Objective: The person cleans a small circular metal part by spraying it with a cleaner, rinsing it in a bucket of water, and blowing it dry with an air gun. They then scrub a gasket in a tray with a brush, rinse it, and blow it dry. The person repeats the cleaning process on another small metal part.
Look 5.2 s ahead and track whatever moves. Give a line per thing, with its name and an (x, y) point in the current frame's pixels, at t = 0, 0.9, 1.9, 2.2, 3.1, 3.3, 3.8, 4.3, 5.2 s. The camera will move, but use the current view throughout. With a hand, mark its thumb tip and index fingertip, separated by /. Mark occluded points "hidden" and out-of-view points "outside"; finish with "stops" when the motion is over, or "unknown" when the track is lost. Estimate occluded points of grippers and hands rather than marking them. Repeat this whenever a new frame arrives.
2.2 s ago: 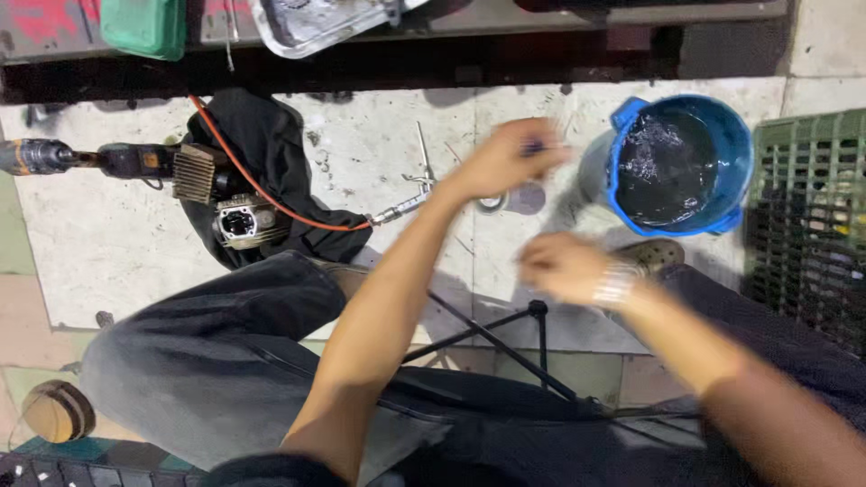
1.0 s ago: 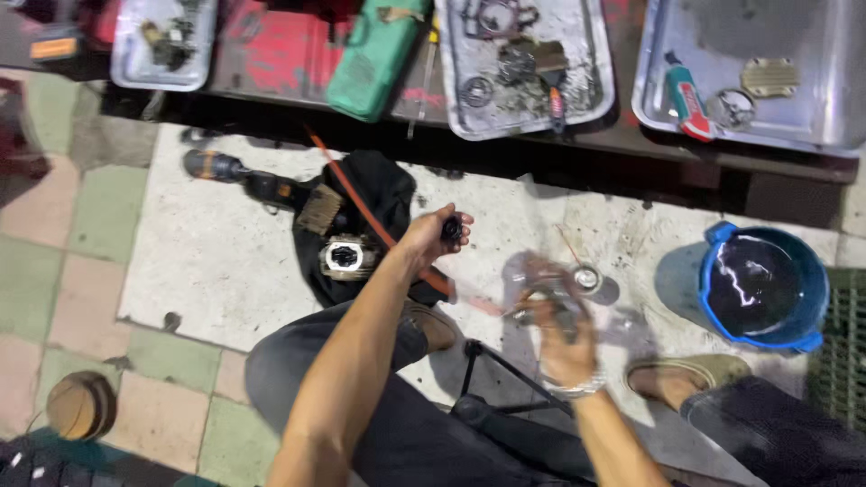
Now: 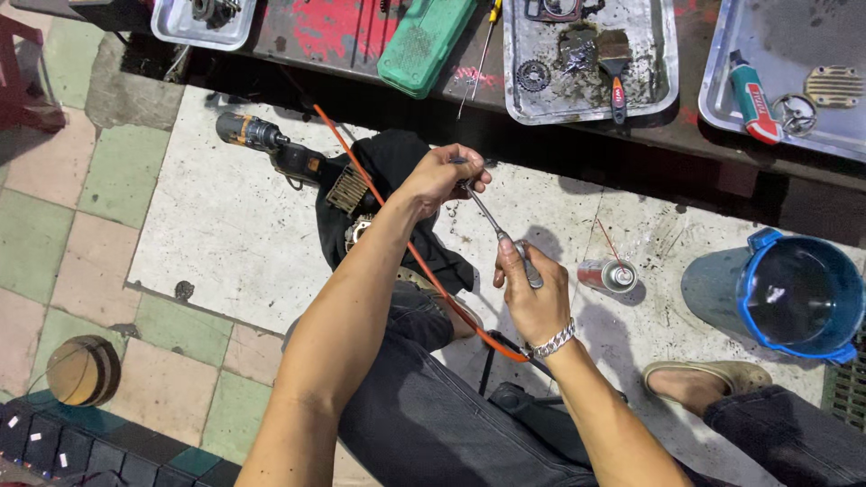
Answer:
small black round metal part: (463, 173) (458, 176) (450, 168) (450, 154) (456, 166) (459, 166) (450, 161) (450, 172) (440, 150)
metal air blow gun with orange hose: (514, 253) (504, 256) (501, 249) (506, 246) (519, 231) (526, 227) (498, 242) stops
left hand: (477, 159)/(479, 165) (471, 140)/(481, 175) (457, 145)/(475, 149) (469, 147)/(471, 146) (462, 143)/(483, 152) (468, 144)/(484, 151) (458, 135)/(470, 151) (461, 157)/(468, 153) (452, 124)/(460, 143)
right hand: (505, 242)/(500, 276) (496, 244)/(493, 278) (489, 237)/(485, 268) (494, 234)/(490, 266) (507, 218)/(497, 249) (513, 215)/(504, 244) (486, 231)/(483, 262) (495, 225)/(488, 242) (491, 230)/(484, 262)

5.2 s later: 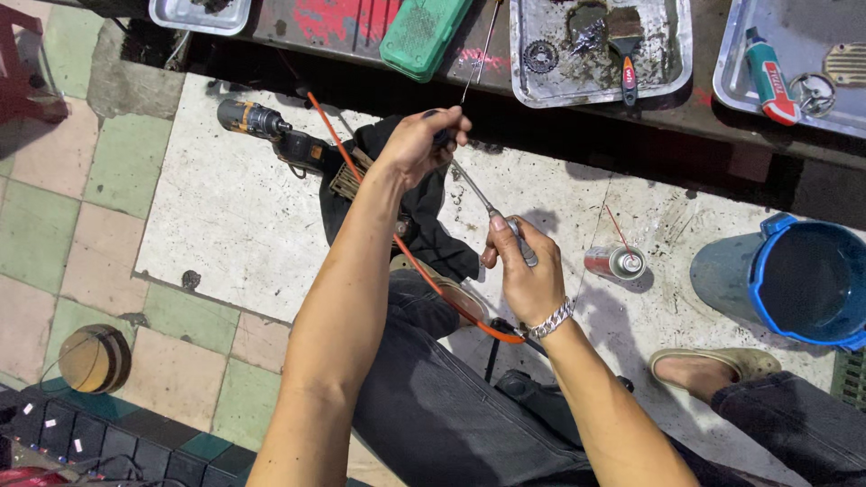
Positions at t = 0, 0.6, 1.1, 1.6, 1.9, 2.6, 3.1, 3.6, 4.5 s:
small black round metal part: (441, 137) (446, 152) (442, 148) hidden hidden hidden (448, 154) (448, 152) (440, 141)
metal air blow gun with orange hose: (509, 230) (510, 221) (503, 224) (537, 240) (547, 220) (519, 224) (508, 227) (497, 231) (508, 238)
left hand: (454, 109)/(462, 129) (457, 126)/(465, 153) (451, 108)/(465, 143) (477, 119)/(486, 149) (489, 105)/(495, 146) (468, 124)/(474, 128) (462, 116)/(467, 155) (459, 113)/(464, 150) (441, 100)/(466, 130)
right hand: (495, 220)/(488, 253) (498, 211)/(490, 242) (487, 214)/(483, 245) (519, 254)/(507, 235) (542, 214)/(531, 229) (506, 227)/(499, 227) (495, 216)/(489, 244) (487, 219)/(483, 249) (496, 229)/(488, 260)

